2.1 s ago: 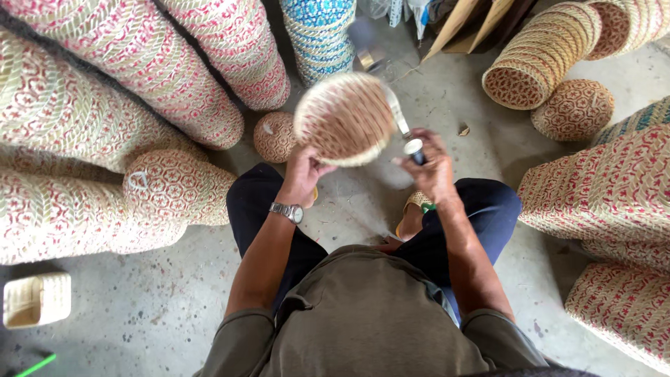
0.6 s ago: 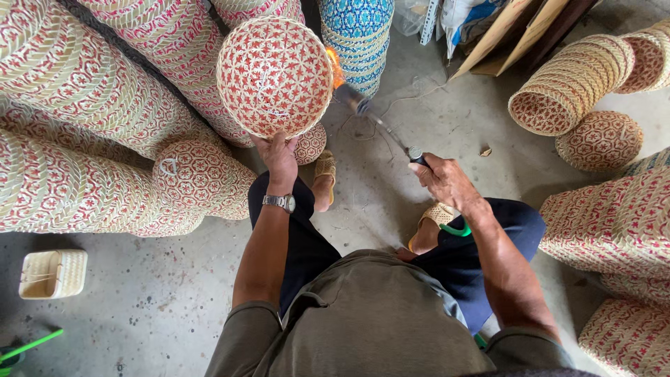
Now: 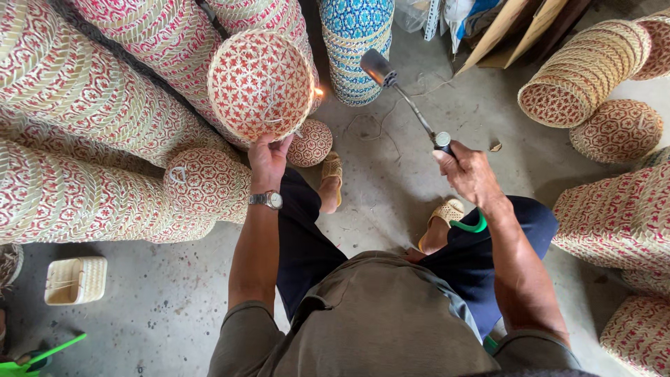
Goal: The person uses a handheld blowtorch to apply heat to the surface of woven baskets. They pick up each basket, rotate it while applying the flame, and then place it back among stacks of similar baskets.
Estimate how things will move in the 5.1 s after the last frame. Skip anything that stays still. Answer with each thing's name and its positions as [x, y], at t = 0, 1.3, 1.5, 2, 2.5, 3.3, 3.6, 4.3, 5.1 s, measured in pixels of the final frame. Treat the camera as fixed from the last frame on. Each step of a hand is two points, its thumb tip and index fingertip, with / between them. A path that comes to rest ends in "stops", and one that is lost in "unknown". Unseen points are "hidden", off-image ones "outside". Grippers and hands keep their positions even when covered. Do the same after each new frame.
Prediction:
handheld gas blowtorch: [426, 126] [422, 114] [425, 107] [430, 111] [415, 116] [436, 116] [432, 102] [450, 93] [393, 152]
red-patterned woven dome basket: [261, 86] [308, 90] [317, 95] [322, 99] [334, 104] [340, 109] [368, 120] [394, 158] [352, 107]
left hand: [273, 132]/[268, 117] [287, 131]/[266, 110] [290, 138]/[273, 112] [290, 133]/[277, 104] [303, 140]/[290, 110] [330, 155]/[313, 135] [359, 167]/[340, 148] [351, 165]/[356, 148] [321, 149]/[315, 127]
right hand: [435, 154]/[443, 160] [431, 134]/[443, 156] [437, 127]/[448, 147] [442, 129]/[452, 152] [423, 135]/[434, 152] [424, 148]/[434, 159] [413, 136]/[425, 145] [440, 131]/[456, 133] [413, 174]/[424, 176]

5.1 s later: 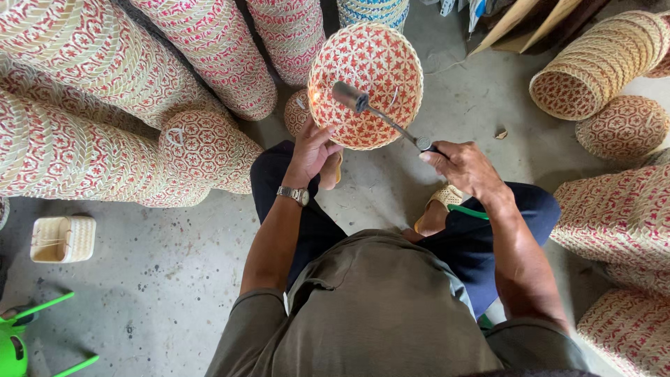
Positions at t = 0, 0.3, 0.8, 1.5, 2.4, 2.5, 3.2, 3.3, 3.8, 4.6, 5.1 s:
handheld gas blowtorch: [406, 134] [470, 90] [464, 80] [390, 132] [408, 127] [409, 140] [423, 121] [425, 121] [431, 112] [406, 128] [427, 129]
red-patterned woven dome basket: [365, 86] [371, 85] [393, 128] [351, 86] [304, 71] [293, 68] [304, 70] [308, 70] [317, 81] [352, 89] [327, 102]
left hand: [331, 128]/[325, 105] [338, 131]/[334, 110] [328, 123]/[323, 106] [322, 125]/[316, 109] [299, 124]/[282, 109] [293, 119]/[277, 105] [288, 114]/[272, 104] [287, 114]/[272, 104] [287, 113]/[279, 101] [316, 110]/[314, 104] [290, 80]/[286, 83]
right hand: [425, 158]/[436, 161] [445, 127]/[461, 133] [445, 119]/[462, 124] [403, 155]/[415, 158] [419, 159]/[430, 164] [423, 166]/[434, 170] [434, 146]/[445, 167] [437, 141]/[447, 165] [445, 131]/[452, 156] [421, 148]/[432, 164] [448, 148]/[452, 173]

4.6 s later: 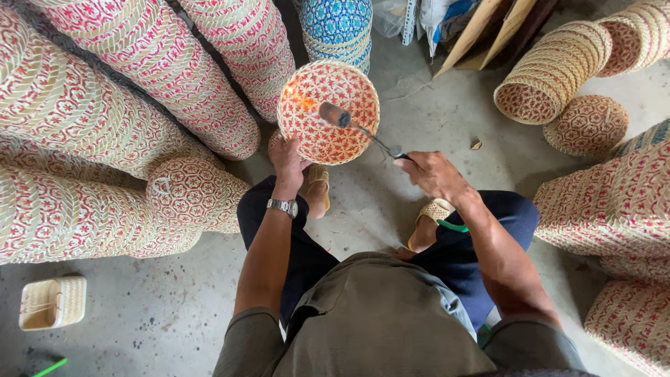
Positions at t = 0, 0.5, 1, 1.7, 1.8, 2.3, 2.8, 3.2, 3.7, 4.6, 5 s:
handheld gas blowtorch: [380, 142] [399, 141] [421, 138] [406, 142] [398, 150] [402, 127] [397, 130] [394, 144] [395, 146] [397, 144] [411, 119]
red-patterned woven dome basket: [328, 112] [305, 127] [325, 135] [310, 128] [309, 132] [295, 122] [274, 116] [271, 109] [270, 106] [271, 101] [275, 101]
left hand: [296, 135]/[293, 129] [267, 110]/[265, 114] [289, 113]/[283, 121] [292, 113]/[288, 90] [290, 116]/[282, 96] [259, 122]/[262, 117] [220, 133]/[233, 118] [227, 143]/[241, 126] [224, 133]/[234, 119] [225, 135]/[238, 119] [215, 112]/[224, 104]
right hand: [396, 160]/[409, 173] [421, 157]/[428, 179] [433, 157]/[436, 178] [425, 167]/[434, 184] [416, 168]/[428, 185] [412, 146]/[426, 166] [414, 148]/[427, 168] [413, 162]/[424, 180] [412, 168]/[426, 185] [420, 161]/[430, 180] [431, 142]/[439, 162]

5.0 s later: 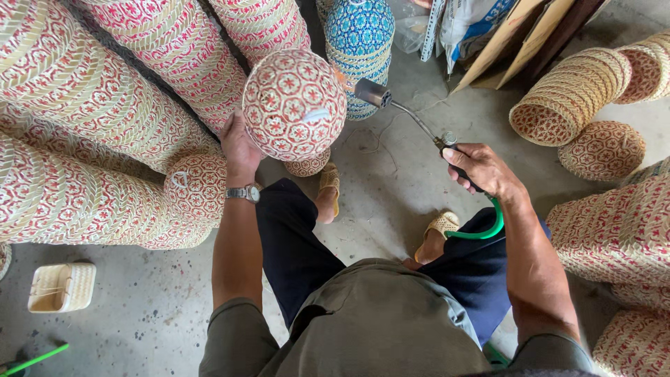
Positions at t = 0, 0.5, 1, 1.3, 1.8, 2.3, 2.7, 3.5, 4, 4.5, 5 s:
handheld gas blowtorch: [426, 129] [419, 121] [396, 143] [407, 156] [410, 139] [421, 138] [417, 123] [443, 138] [436, 148] [439, 145] [461, 130]
red-patterned woven dome basket: [294, 105] [300, 111] [303, 111] [297, 106] [289, 105] [285, 96] [309, 110] [192, 138] [173, 185] [180, 182] [174, 177]
left hand: [237, 111]/[246, 104] [261, 111]/[268, 107] [270, 119]/[276, 111] [258, 126]/[269, 117] [248, 118]/[255, 106] [234, 119]/[244, 104] [278, 122]/[281, 112] [173, 182]/[165, 169] [160, 228]/[156, 219] [172, 205]/[156, 219] [210, 197]/[163, 204]
right hand: [445, 152]/[451, 173] [433, 141]/[444, 160] [415, 160]/[428, 174] [424, 172]/[437, 187] [432, 157]/[446, 177] [435, 154]/[446, 176] [432, 145]/[443, 165] [453, 161]/[453, 173] [445, 175]/[444, 182] [449, 177]/[448, 183] [462, 160]/[460, 172]

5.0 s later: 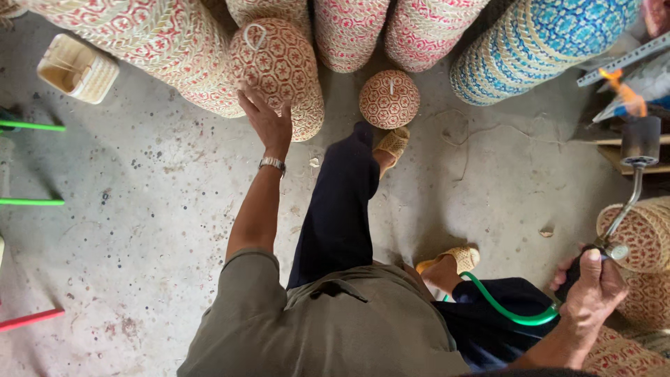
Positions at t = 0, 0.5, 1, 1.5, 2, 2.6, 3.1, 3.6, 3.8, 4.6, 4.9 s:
handheld gas blowtorch: [619, 218] [641, 204] [654, 205] [629, 200] [623, 197] [594, 179] [507, 195] [521, 200] [526, 201] [581, 173] [580, 185]
red-patterned woven dome basket: [272, 62] [258, 72] stops
red-patterned woven dome basket: [389, 99] [389, 99] [389, 99] [376, 95] [390, 104] [407, 87] [402, 8] [421, 2] [421, 23] [428, 68] [410, 61]
left hand: [292, 103]/[247, 83] [376, 107]/[376, 95] [389, 99]/[375, 86] [390, 101]/[378, 91] [381, 81]/[371, 77] [371, 81]/[382, 82] [354, 29]/[364, 29] [366, 23]/[385, 10] [361, 25]/[391, 16] [388, 29]/[401, 41] outside/[391, 10]
right hand: [594, 249]/[574, 254] [592, 228]/[579, 238] [595, 231]/[594, 229] [581, 224]/[584, 221] [577, 221]/[578, 218] [578, 206]/[558, 222] [511, 236]/[506, 258] [519, 239]/[510, 261] [525, 239]/[513, 264] [580, 228]/[570, 252] [582, 238]/[573, 258]

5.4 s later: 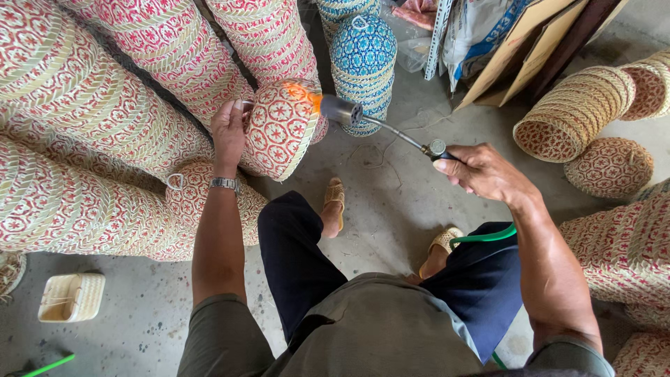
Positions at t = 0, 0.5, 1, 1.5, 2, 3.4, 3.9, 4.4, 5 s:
handheld gas blowtorch: [412, 141] [420, 127] [410, 142] [391, 165] [409, 117] [420, 110] [375, 157] [373, 164] [379, 165]
red-patterned woven dome basket: [281, 129] [282, 131] [302, 127] [309, 118] [334, 134] [361, 145] [344, 127] [329, 127] [314, 123]
left hand: [240, 101]/[249, 104] [243, 107]/[255, 109] [262, 126]/[277, 118] [275, 125]/[286, 111] [309, 151]/[330, 139] [328, 174]/[334, 169] [327, 171]/[327, 160] [323, 170]/[322, 160] [318, 172]/[300, 161]
right hand: [438, 164]/[446, 175] [442, 150]/[455, 166] [426, 160]/[439, 174] [411, 183]/[431, 191] [405, 151]/[412, 162] [431, 138]/[438, 152] [388, 178]/[399, 176] [388, 186]/[397, 183] [391, 187]/[405, 197]

